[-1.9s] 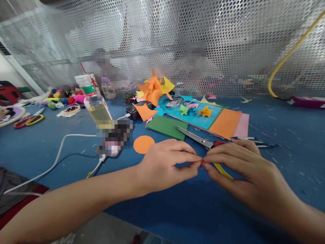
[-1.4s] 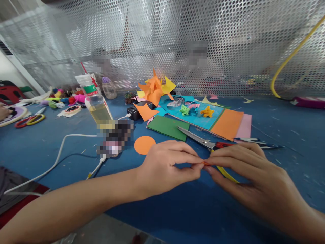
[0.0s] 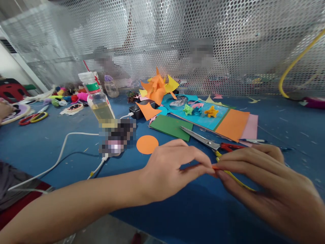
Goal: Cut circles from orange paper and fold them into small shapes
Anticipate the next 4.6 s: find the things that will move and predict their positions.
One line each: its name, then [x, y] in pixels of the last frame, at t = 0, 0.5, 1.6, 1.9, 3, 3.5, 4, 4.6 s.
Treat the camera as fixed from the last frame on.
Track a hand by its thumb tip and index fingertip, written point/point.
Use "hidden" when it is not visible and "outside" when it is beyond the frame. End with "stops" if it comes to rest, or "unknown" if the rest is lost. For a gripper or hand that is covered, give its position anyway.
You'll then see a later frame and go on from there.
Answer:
small folded orange paper shape: [215, 167] [209, 169] [212, 163] [213, 160] [207, 170] [213, 160] [215, 163] [217, 165]
left hand: [214, 169]/[213, 169] [213, 173]/[209, 165] [206, 164]/[211, 159] [206, 161]/[213, 162] [207, 171]/[201, 171] [210, 162]/[211, 160] [204, 157]/[213, 153] [205, 158]/[216, 157]
right hand: [222, 170]/[217, 171] [218, 170]/[214, 172] [219, 164]/[218, 167] [219, 161]/[219, 166] [216, 168]/[210, 172] [221, 168]/[217, 154] [224, 165]/[219, 165] [223, 168]/[222, 168]

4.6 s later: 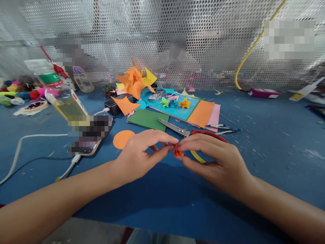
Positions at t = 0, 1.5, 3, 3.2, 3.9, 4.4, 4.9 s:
small folded orange paper shape: [178, 151] [176, 153] [175, 152] [173, 157] [177, 165] [173, 153] [175, 155]
left hand: [169, 146]/[177, 144] [173, 151]/[178, 153] [173, 155]/[175, 158] [173, 159]/[172, 162] [174, 166]/[172, 156] [168, 153]/[176, 144] [172, 154]/[179, 152]
right hand: [183, 153]/[181, 153] [180, 151]/[179, 156] [180, 154]/[177, 156] [179, 159]/[174, 161] [191, 165]/[182, 169] [184, 158]/[180, 159] [179, 152]/[178, 158]

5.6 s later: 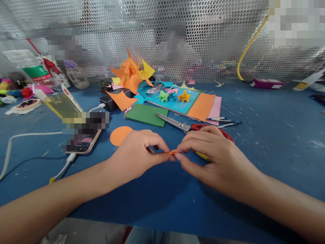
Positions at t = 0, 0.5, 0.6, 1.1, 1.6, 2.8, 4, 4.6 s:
small folded orange paper shape: [173, 153] [171, 153] [174, 148] [176, 148] [179, 144] [118, 116] hidden [118, 120]
orange paper circle: [121, 136] [121, 136] [121, 136] [121, 136] [121, 136] [121, 136] [128, 133] [164, 137]
left hand: [171, 156]/[170, 158] [176, 160]/[171, 158] [173, 155]/[176, 154] [171, 151]/[172, 153] [173, 150]/[177, 148] [116, 116]/[114, 117] [131, 126]/[130, 130] [173, 154]/[171, 141]
right hand: [178, 152]/[177, 156] [177, 152]/[177, 156] [178, 149]/[177, 153] [182, 150]/[180, 152] [193, 151]/[190, 144] [185, 142]/[180, 145] [182, 135]/[178, 132] [173, 148]/[176, 148]

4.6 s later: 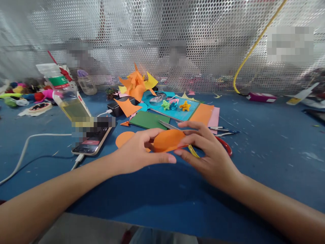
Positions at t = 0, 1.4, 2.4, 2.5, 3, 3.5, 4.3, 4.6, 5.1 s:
orange paper circle: [168, 141] [172, 156] [172, 147] [173, 148] [195, 121] [172, 144] [170, 159] [164, 157] [167, 158]
left hand: [177, 155]/[174, 144] [171, 161]/[171, 159] [174, 157]/[166, 143] [175, 156]/[167, 143] [158, 131]/[153, 126] [168, 146]/[161, 152] [170, 154]/[168, 141] [166, 151]/[166, 141] [164, 169]/[161, 170]
right hand: [176, 150]/[179, 150] [174, 159]/[174, 149] [174, 155]/[175, 150] [174, 152]/[177, 156] [193, 129]/[189, 128] [176, 148]/[175, 133] [185, 161]/[180, 166] [174, 165]/[171, 166] [173, 169]/[173, 172]

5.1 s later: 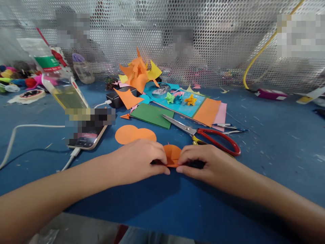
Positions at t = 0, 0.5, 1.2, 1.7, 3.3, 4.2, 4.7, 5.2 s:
orange paper circle: [172, 156] [170, 155] [168, 153] [168, 153] [172, 155] [175, 162] [175, 159] [175, 150]
left hand: [169, 169]/[164, 169] [158, 164]/[162, 170] [156, 165]/[160, 173] [157, 163]/[162, 172] [162, 160]/[162, 165] [173, 161]/[176, 153] [176, 149]/[179, 143] [175, 147]/[178, 148]
right hand: [179, 169]/[179, 172] [179, 163]/[183, 169] [178, 158]/[183, 164] [176, 157]/[183, 164] [185, 167]/[196, 173] [195, 167]/[186, 172] [203, 176]/[185, 179] [180, 155]/[190, 157]

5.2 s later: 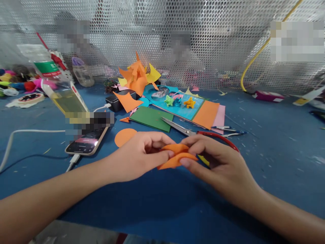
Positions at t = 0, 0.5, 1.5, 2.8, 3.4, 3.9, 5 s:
orange paper circle: [176, 155] [179, 154] [175, 161] [185, 146] [172, 155] [179, 145] [175, 155]
left hand: [176, 152]/[179, 153] [182, 164]/[175, 167] [175, 172]/[177, 140] [178, 145]/[177, 145] [179, 158]/[171, 157] [178, 146]/[174, 143] [174, 142]/[168, 140]
right hand: [181, 160]/[191, 162] [180, 157]/[184, 148] [175, 168]/[173, 144] [184, 152]/[187, 152] [180, 165]/[181, 134] [184, 145]/[177, 139] [184, 154]/[183, 144]

